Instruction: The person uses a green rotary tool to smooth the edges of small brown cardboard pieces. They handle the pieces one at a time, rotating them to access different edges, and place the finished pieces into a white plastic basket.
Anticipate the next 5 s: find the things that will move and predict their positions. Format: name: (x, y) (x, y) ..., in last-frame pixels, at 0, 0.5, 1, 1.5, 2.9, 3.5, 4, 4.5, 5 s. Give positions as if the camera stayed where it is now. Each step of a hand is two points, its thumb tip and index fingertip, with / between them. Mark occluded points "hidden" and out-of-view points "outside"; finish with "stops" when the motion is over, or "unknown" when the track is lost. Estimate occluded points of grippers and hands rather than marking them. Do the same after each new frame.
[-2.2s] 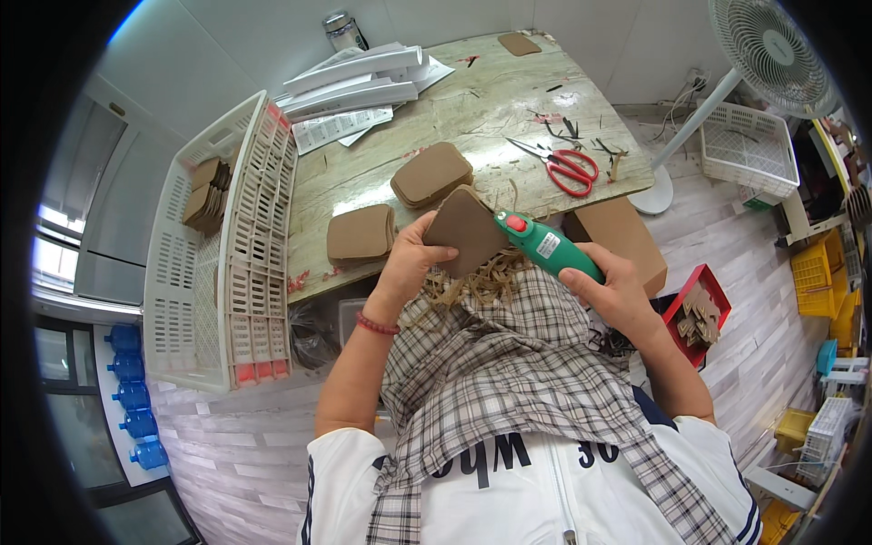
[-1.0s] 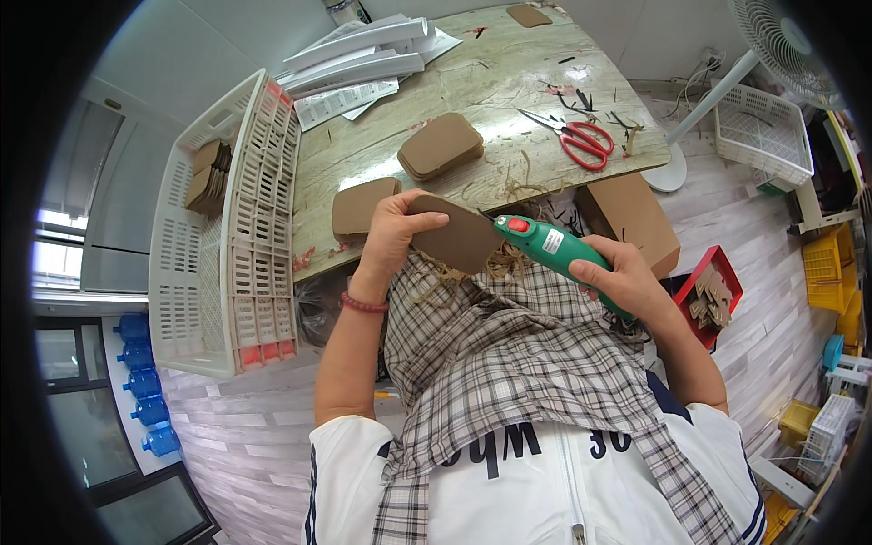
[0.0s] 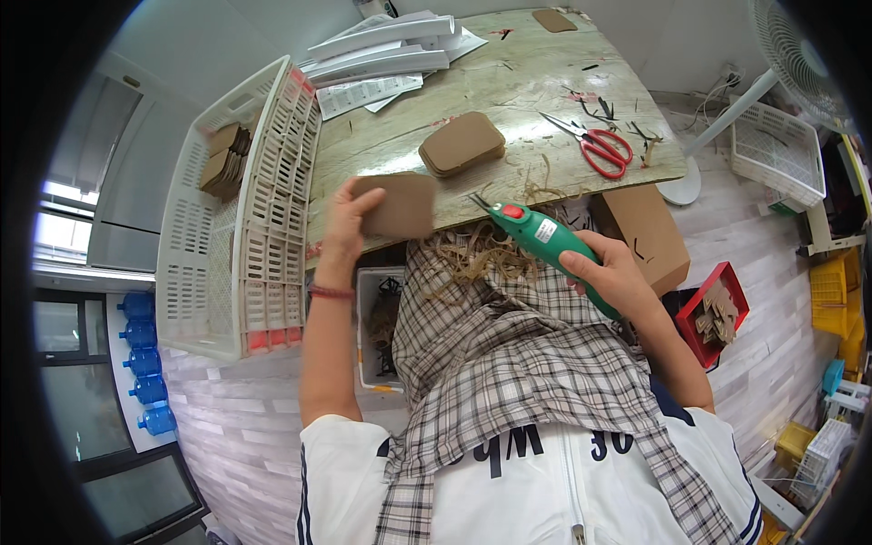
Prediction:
green rotary tool: (545, 237) (562, 231) (572, 223) (562, 196) (593, 207) (573, 220) (572, 236) (560, 247) (542, 242)
brown cardboard piece: (461, 140) (469, 135) (460, 118) (454, 111) (490, 163) (504, 209) (463, 209) (473, 228) (480, 253)
left hand: (384, 194)/(383, 176) (448, 149)/(431, 121) (445, 136)/(429, 127) (459, 131)/(439, 116) (475, 187)/(470, 156) (485, 230)/(494, 197) (445, 204)/(440, 188) (462, 217)/(461, 202) (476, 239)/(479, 224)
right hand: (562, 256)/(557, 254) (576, 252)/(573, 251) (582, 243)/(578, 241) (569, 223)/(572, 212) (608, 232)/(601, 226) (588, 246)/(585, 231) (590, 257)/(584, 253) (579, 270)/(575, 261) (559, 264)/(555, 253)

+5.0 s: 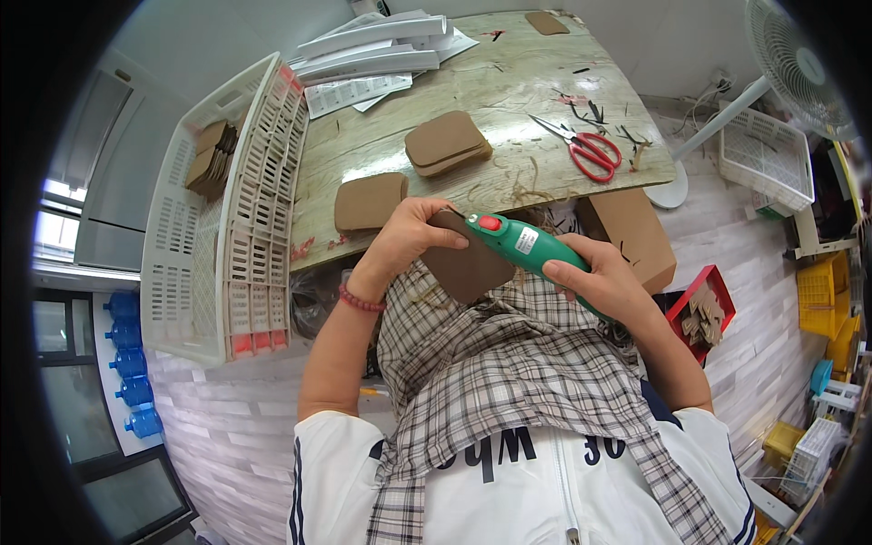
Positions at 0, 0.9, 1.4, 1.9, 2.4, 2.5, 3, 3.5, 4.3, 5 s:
green rotary tool: (529, 247) (555, 235) (560, 205) (552, 206) (560, 189) (564, 185) (581, 219) (561, 227) (549, 247) (532, 253)
brown cardboard piece: (467, 259) (368, 196) stops
brown cardboard piece: (444, 139) (449, 137) (438, 107) (453, 128) (491, 151) (497, 157) (478, 185) (483, 224) (438, 233) (462, 268)
left hand: (462, 242)/(465, 228) (431, 147)/(418, 122) (438, 128)/(421, 112) (463, 147)/(431, 127) (499, 175)/(478, 151) (504, 182)/(484, 156) (465, 206)/(463, 172) (466, 242)/(477, 202) (424, 216)/(420, 206) (463, 251)/(465, 234)
right hand: (546, 269)/(542, 257) (564, 254)/(561, 249) (569, 226)/(566, 220) (559, 232)/(558, 223) (567, 214)/(565, 211) (570, 211)/(568, 208) (594, 243)/(587, 234) (577, 250)/(573, 241) (570, 268)/(564, 263) (551, 274)/(548, 262)

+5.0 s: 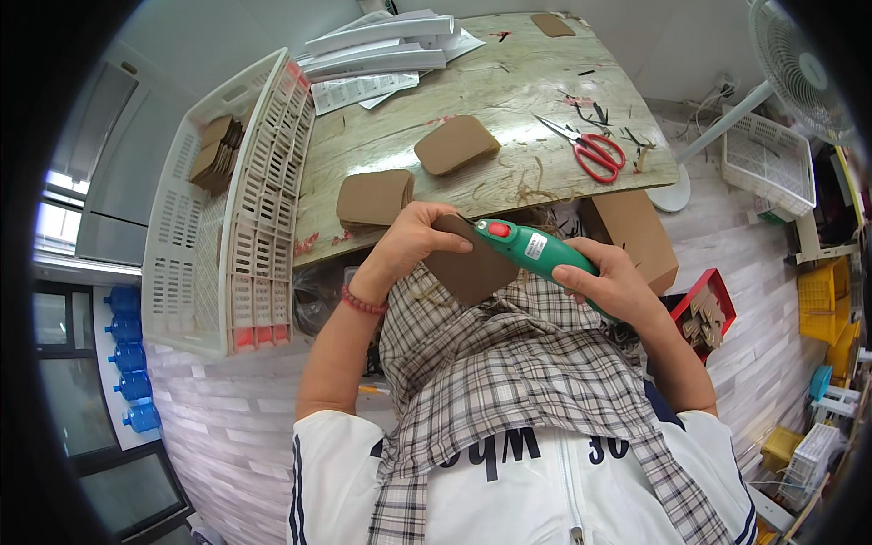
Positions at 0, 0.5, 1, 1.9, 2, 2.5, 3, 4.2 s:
green rotary tool: (537, 251) (540, 228) (561, 233) (559, 208) (558, 207) (568, 192) (585, 209) (565, 245)
brown cardboard piece: (470, 262) (370, 192) stops
brown cardboard piece: (455, 143) (455, 143) (483, 128) (484, 118) (488, 124) (517, 150) (500, 174) (458, 225)
left hand: (468, 248)/(471, 231) (356, 184)/(352, 169) (452, 157)/(431, 132) (468, 149)/(450, 131) (475, 152)/(454, 132) (506, 178)/(491, 157) (487, 196)/(480, 167) (445, 213)/(437, 202)
right hand: (556, 272)/(553, 260) (553, 246)/(549, 241) (570, 252)/(567, 249) (565, 231)/(566, 226) (565, 231)/(565, 225) (572, 215)/(571, 212) (596, 230)/(589, 227) (581, 262)/(575, 262)

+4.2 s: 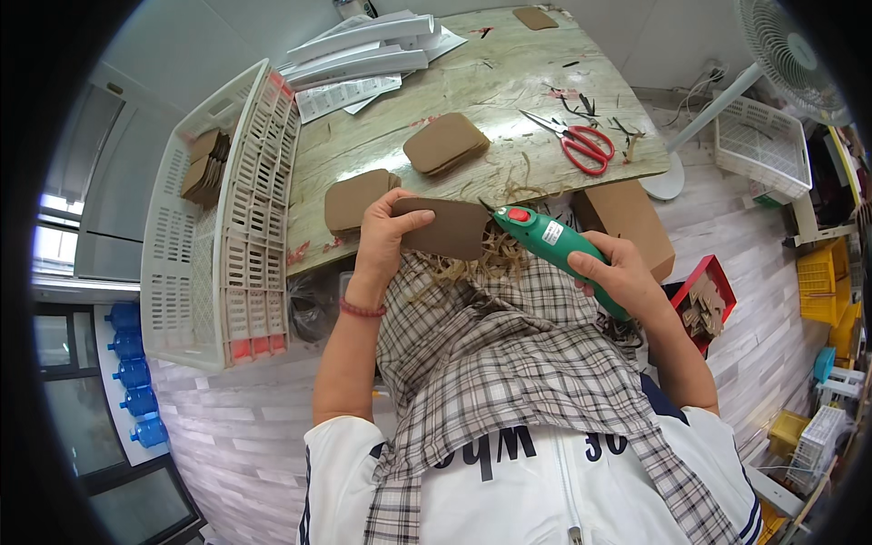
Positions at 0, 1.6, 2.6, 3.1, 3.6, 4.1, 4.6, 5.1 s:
green rotary tool: (553, 241) (540, 221) (566, 219) (553, 210) (560, 192) (577, 200) (568, 233) (564, 238)
brown cardboard piece: (441, 228) (361, 199) stops
brown cardboard piece: (443, 142) (443, 142) (457, 134) (457, 138) (490, 159) (486, 175) (482, 213) (475, 237)
left hand: (431, 214)/(423, 204) (344, 177)/(333, 154) (454, 155)/(441, 146) (468, 156)/(456, 141) (499, 181)/(483, 161) (485, 198)/(475, 173) (470, 229)/(474, 197) (460, 246)/(466, 223)
right hand: (570, 258)/(565, 257) (552, 238)/(548, 239) (572, 239)/(572, 233) (559, 233)/(561, 225) (565, 215)/(569, 209) (585, 223)/(582, 218) (583, 257)/(582, 247) (579, 255)/(575, 253)

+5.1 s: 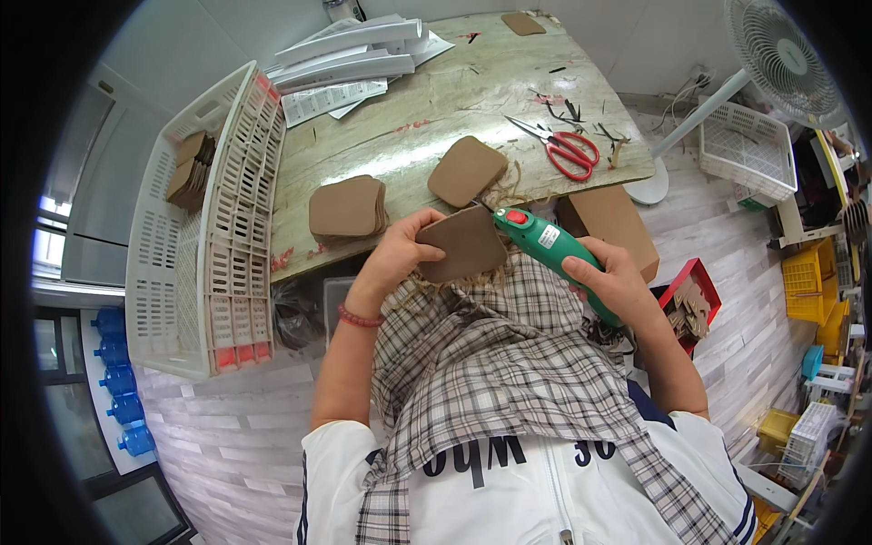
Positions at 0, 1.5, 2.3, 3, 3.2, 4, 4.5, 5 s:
green rotary tool: (549, 244) (528, 237) (556, 235) (542, 216) (547, 208) (575, 207) (568, 240) (566, 218)
brown cardboard piece: (461, 244) (343, 202) stops
brown cardboard piece: (467, 169) (467, 169) (474, 160) (447, 130) (462, 139) (482, 169) (477, 205) (469, 203)
left hand: (444, 253)/(451, 230) (333, 191)/(327, 174) (465, 177)/(445, 175) (452, 149)/(436, 138) (466, 157)/(449, 142) (473, 191)/(464, 169) (461, 221)/(463, 191) (458, 220)/(456, 191)
right hand: (565, 262)/(560, 259) (541, 255)/(535, 252) (565, 253)/(562, 249) (547, 240)/(547, 233) (551, 232)/(551, 226) (584, 231)/(578, 228) (581, 265)/(577, 253) (577, 241)/(571, 243)

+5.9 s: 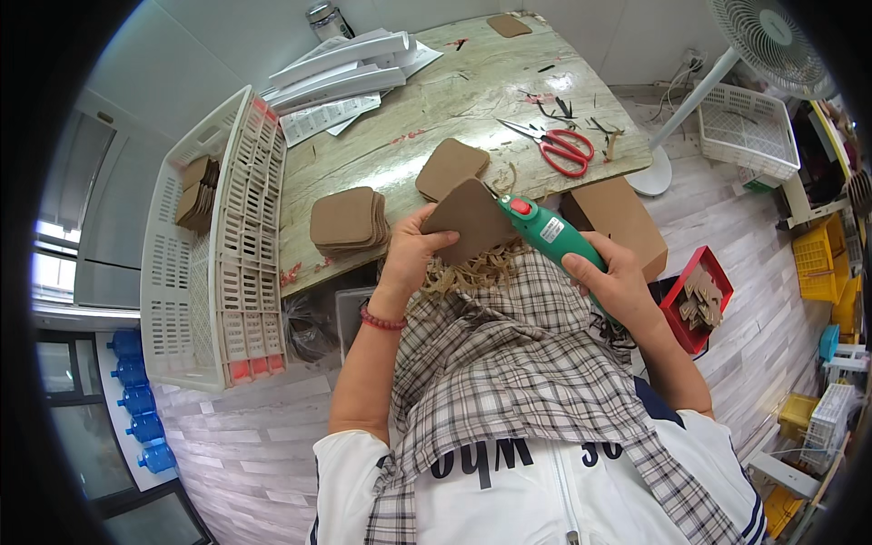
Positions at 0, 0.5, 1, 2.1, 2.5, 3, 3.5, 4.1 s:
green rotary tool: (552, 236) (556, 240) (555, 258) (523, 246) (549, 233) (550, 233) (542, 212) (545, 206)
brown cardboard piece: (469, 221) (442, 217) (441, 241) (430, 253) (338, 211) stops
brown cardboard piece: (450, 165) (450, 165) (450, 165) (450, 165) (450, 165) (452, 162) (435, 138) (461, 153)
left hand: (455, 234)/(456, 206) (425, 215)/(423, 204) (426, 228)/(428, 217) (413, 236)/(416, 203) (392, 181)/(370, 151) (445, 174)/(425, 169) (442, 157)/(428, 143) (469, 170)/(453, 155)
right hand: (567, 259)/(566, 248) (570, 261)/(564, 254) (572, 279)/(567, 268) (540, 266)/(535, 257) (561, 251)/(557, 250) (559, 251)/(559, 248) (548, 234)/(548, 229) (550, 227)/(550, 224)

